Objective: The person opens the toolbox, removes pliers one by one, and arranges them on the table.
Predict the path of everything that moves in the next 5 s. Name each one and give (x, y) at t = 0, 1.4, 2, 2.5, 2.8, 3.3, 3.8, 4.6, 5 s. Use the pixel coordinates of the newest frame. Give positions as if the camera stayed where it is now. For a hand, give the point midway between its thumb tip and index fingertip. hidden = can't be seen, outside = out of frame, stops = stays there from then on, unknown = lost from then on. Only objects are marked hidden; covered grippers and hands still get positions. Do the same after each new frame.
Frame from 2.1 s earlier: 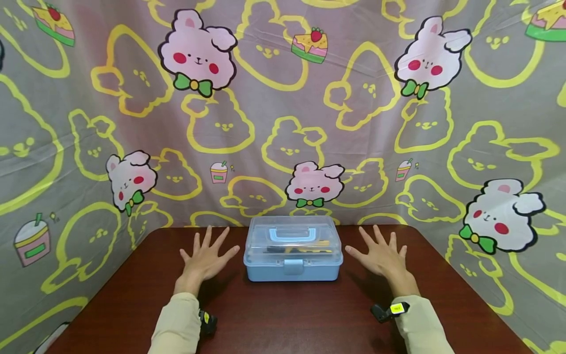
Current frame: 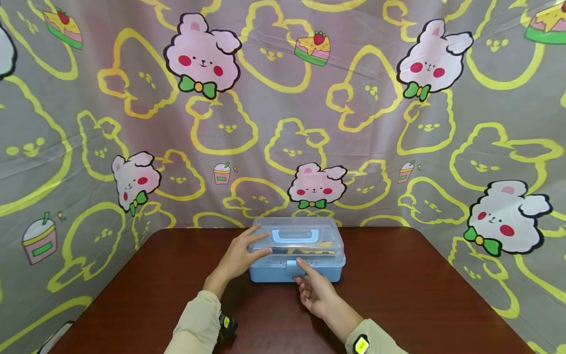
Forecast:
left hand: (271, 243) (270, 243) (270, 242) (259, 235) (250, 242) (255, 259) (253, 248) (252, 239) (252, 236)
right hand: (295, 268) (295, 283) (297, 285) (316, 279) (336, 267) (338, 261) (339, 252) (339, 241) (340, 240)

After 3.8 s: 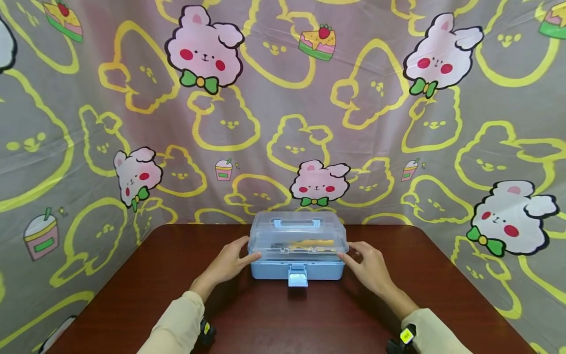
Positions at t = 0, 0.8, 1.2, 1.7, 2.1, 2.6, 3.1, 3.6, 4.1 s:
left hand: (255, 246) (254, 237) (254, 233) (252, 227) (253, 216) (256, 198) (254, 200) (254, 204) (255, 212)
right hand: (341, 250) (341, 240) (343, 238) (345, 231) (345, 220) (342, 206) (342, 204) (337, 209) (336, 213)

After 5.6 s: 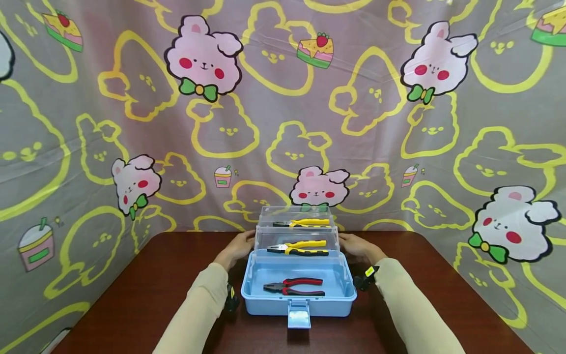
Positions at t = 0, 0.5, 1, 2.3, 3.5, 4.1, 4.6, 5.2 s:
yellow and black needle-nose pliers: (302, 223) (302, 223) (302, 223) (298, 224) (306, 222) (328, 214) (351, 217) (378, 231)
left hand: (257, 235) (253, 235) (248, 233) (264, 273) unknown
right hand: (333, 238) (339, 230) (336, 212) (302, 229) (309, 223) (333, 219) (358, 222) (384, 236)

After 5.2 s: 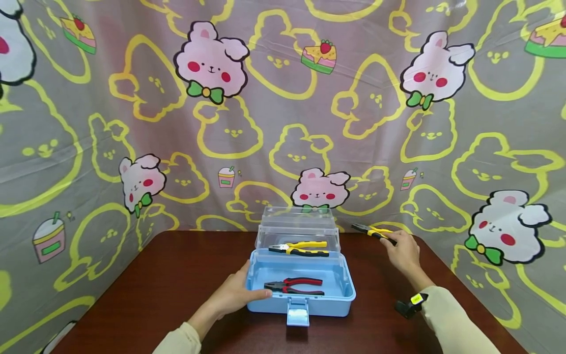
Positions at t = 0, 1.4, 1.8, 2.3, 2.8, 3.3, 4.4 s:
yellow and black needle-nose pliers: (377, 232) (381, 252) (381, 253) (381, 252) (388, 256) stops
right hand: (383, 237) (388, 260) (388, 259) (387, 256) (382, 248) (368, 240) (322, 240)

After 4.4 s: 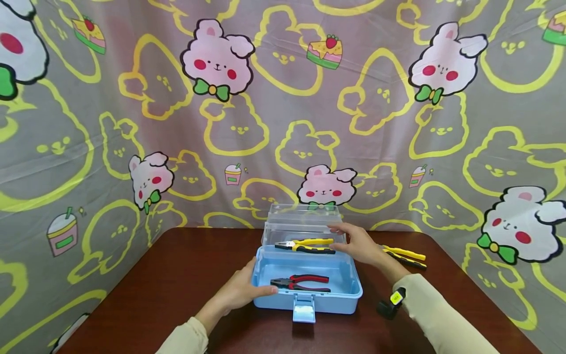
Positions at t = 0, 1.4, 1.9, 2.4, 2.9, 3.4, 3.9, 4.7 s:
yellow and black combination pliers: (306, 245) (304, 245) (307, 244) (311, 242) (316, 239) (324, 239) (340, 239) (359, 239)
right hand: (329, 237) (311, 246) (312, 243) (317, 238) (322, 236) (332, 236) (347, 236) (367, 238)

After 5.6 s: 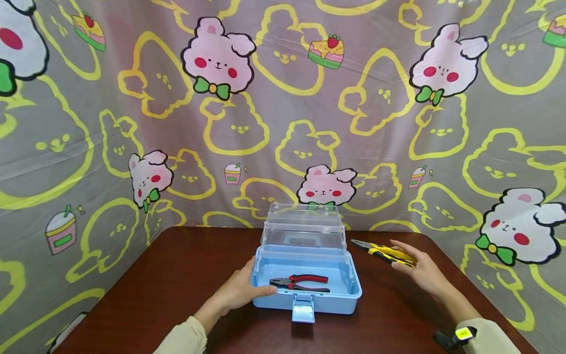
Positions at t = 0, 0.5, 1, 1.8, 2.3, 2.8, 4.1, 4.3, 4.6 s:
yellow and black combination pliers: (384, 252) (392, 262) (396, 266) (396, 270) (403, 270) stops
right hand: (390, 252) (398, 262) (402, 268) (403, 275) (402, 270) (396, 263) (344, 256) (337, 258) (328, 262)

